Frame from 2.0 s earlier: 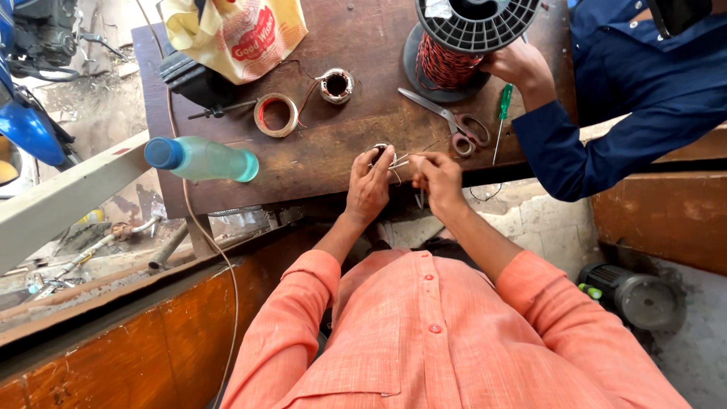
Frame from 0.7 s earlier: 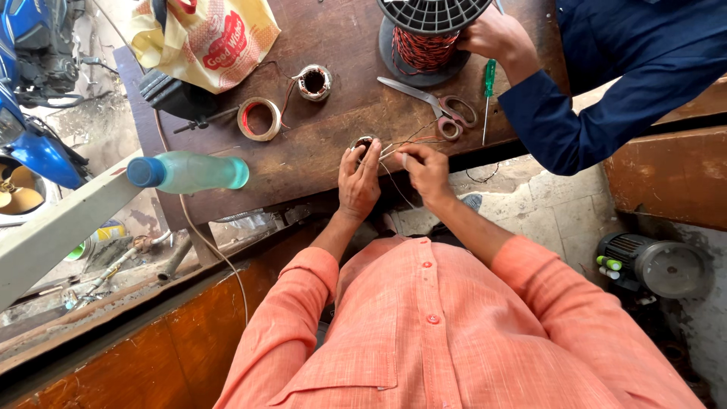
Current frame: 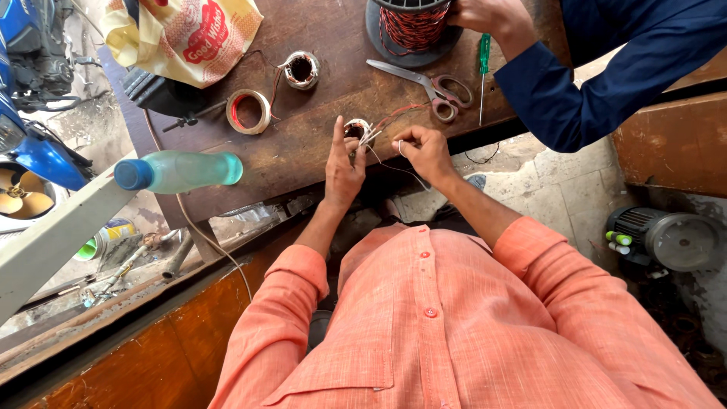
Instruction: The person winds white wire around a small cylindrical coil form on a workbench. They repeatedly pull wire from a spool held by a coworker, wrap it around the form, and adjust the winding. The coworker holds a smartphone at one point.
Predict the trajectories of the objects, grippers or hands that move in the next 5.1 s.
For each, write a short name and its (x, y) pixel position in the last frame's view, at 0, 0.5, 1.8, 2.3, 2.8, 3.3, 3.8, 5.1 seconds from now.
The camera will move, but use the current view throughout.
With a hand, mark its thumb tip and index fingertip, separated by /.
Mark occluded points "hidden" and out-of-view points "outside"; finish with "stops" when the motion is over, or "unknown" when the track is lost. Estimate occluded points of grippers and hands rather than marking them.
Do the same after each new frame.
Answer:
white binding thread: (407, 172) (402, 192) (397, 148) (385, 162) (375, 144) (374, 152) (371, 148) (363, 151)
left hand: (362, 147)/(335, 118) (363, 146)/(337, 116) (371, 153)/(361, 136) (374, 155)/(362, 136) (374, 153)/(347, 131) (375, 153)/(348, 132) stops
right hand: (397, 144)/(397, 142) (391, 136)/(393, 136) (391, 141)/(391, 140) (380, 158)/(374, 155) (381, 141)/(373, 138) (372, 141)/(369, 136) (368, 123)/(366, 120) (356, 129)/(357, 128)

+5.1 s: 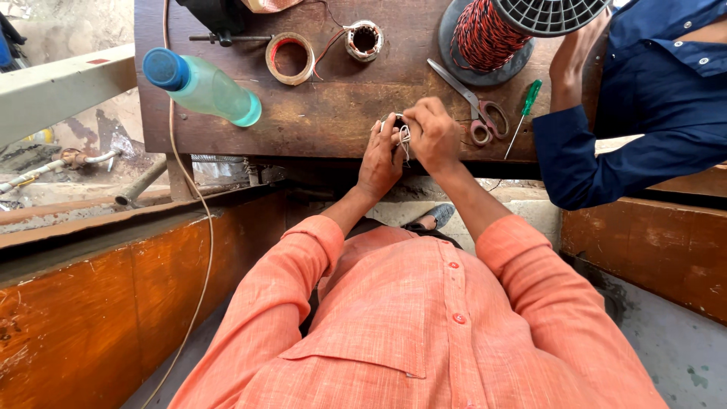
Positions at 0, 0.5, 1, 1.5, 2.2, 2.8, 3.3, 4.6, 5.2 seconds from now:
small motor stator coil with lead wires: (399, 125) (404, 126) (406, 129) (408, 128) (407, 127) (409, 127) (408, 124) (412, 118) (399, 125)
white binding thread: (404, 139) (427, 164) (419, 147) (440, 194) (429, 164) (428, 174) (419, 148) hidden hidden
left hand: (403, 145)/(395, 118) (407, 143)/(400, 114) (406, 148)/(411, 140) (410, 150)/(413, 143) (410, 146)/(410, 139) (412, 144)/(414, 140) (418, 143)/(414, 135) (420, 136)/(415, 132) (413, 141)/(406, 142)
right hand: (406, 115)/(408, 114) (471, 229)/(475, 230) (414, 159)/(419, 148) (445, 142)/(437, 153) (421, 145)/(419, 142) (421, 145)/(423, 156) (422, 146)/(422, 156) (484, 238)/(485, 226) (470, 266)/(463, 263)

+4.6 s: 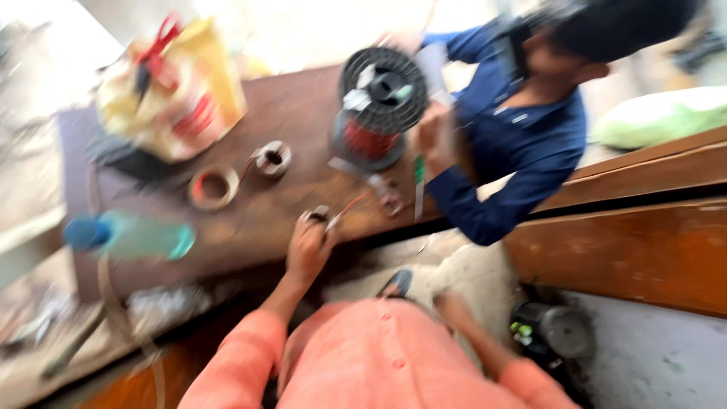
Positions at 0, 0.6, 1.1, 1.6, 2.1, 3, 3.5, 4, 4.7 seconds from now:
small motor stator coil with lead wires: (320, 217) (309, 226) (319, 227) (277, 239) (320, 230) (341, 236) (333, 239) (325, 240) (318, 241)
black smartphone: hidden hidden hidden hidden (483, 287) (445, 144) (414, 112) (398, 108) (391, 109)
left hand: (332, 230)/(326, 228) (325, 236)/(319, 239) (332, 239)/(327, 243) (294, 249)/(287, 250) (331, 239)/(325, 242) (353, 248)/(348, 248) (348, 249)/(342, 245) (341, 252)/(327, 234) (334, 252)/(319, 234)
right hand: (427, 299)/(425, 288) (422, 331)/(417, 329) (418, 308)/(415, 307) (462, 284)/(459, 277) (497, 316)/(460, 277) (486, 122)/(431, 138) (436, 123)/(436, 107) (387, 153)/(430, 93) (379, 177)/(392, 130)

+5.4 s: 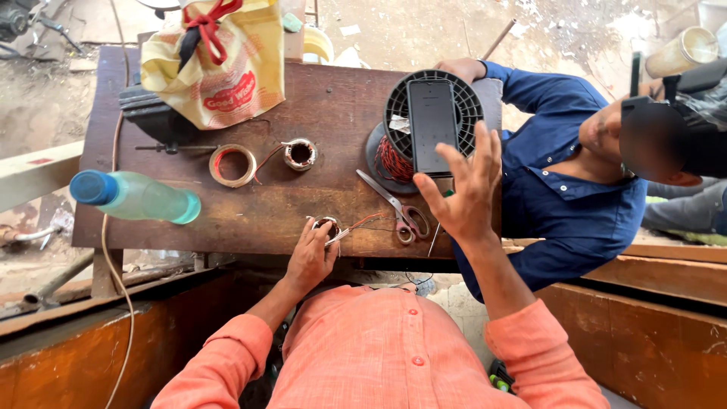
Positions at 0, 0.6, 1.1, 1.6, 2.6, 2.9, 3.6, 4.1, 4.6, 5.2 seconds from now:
small motor stator coil with lead wires: (326, 229) (329, 232) (337, 223) (338, 221) stops
white binding thread: (340, 248) hidden hidden (346, 245) (349, 244) (349, 244) (349, 244) (349, 244) (353, 243) (355, 233)
left hand: (337, 243)/(329, 222) (340, 245)/(332, 224) (343, 232)/(337, 219) (347, 236)/(347, 221) (346, 235)/(347, 231) (347, 234)/(348, 229) (347, 233)/(348, 228) (347, 233)/(349, 229) (351, 236)/(349, 226) (351, 235)/(347, 220)
right hand: (415, 176)/(441, 145) (410, 190)/(428, 167) (348, 254)/(353, 226) (354, 231)/(353, 227) (440, 178)/(454, 154) (440, 178)/(465, 147) (394, 225)/(398, 223) (361, 251)/(365, 244) (365, 231)/(363, 228) (353, 252)/(354, 254)

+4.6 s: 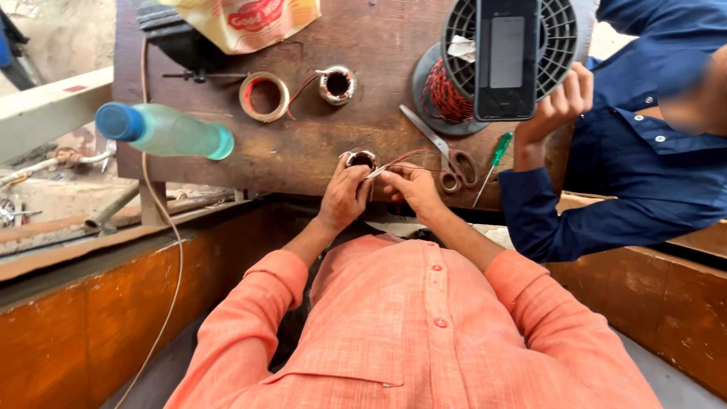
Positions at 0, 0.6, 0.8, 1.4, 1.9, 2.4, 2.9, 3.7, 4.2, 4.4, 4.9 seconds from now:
white binding thread: (373, 187) (375, 178) (383, 185) (404, 201) (383, 185) (381, 181) (463, 190) (372, 206) (396, 210) (391, 209) (397, 228)
left hand: (370, 180)/(368, 169) (371, 179)/(367, 163) (370, 182)/(365, 154) (367, 182)/(371, 177) (373, 180)/(371, 167) (374, 180)/(368, 164) (372, 179)/(365, 174) (370, 183)/(367, 160) stops
right hand: (387, 175)/(384, 172) (372, 197)/(373, 200) (396, 193)/(393, 195) (404, 167)/(399, 179) (387, 184)/(390, 187) (385, 181)/(387, 187) (548, 197)/(550, 197) (386, 163)/(385, 157) (416, 186)/(416, 184) (420, 191)/(419, 189) (409, 177)/(408, 178)

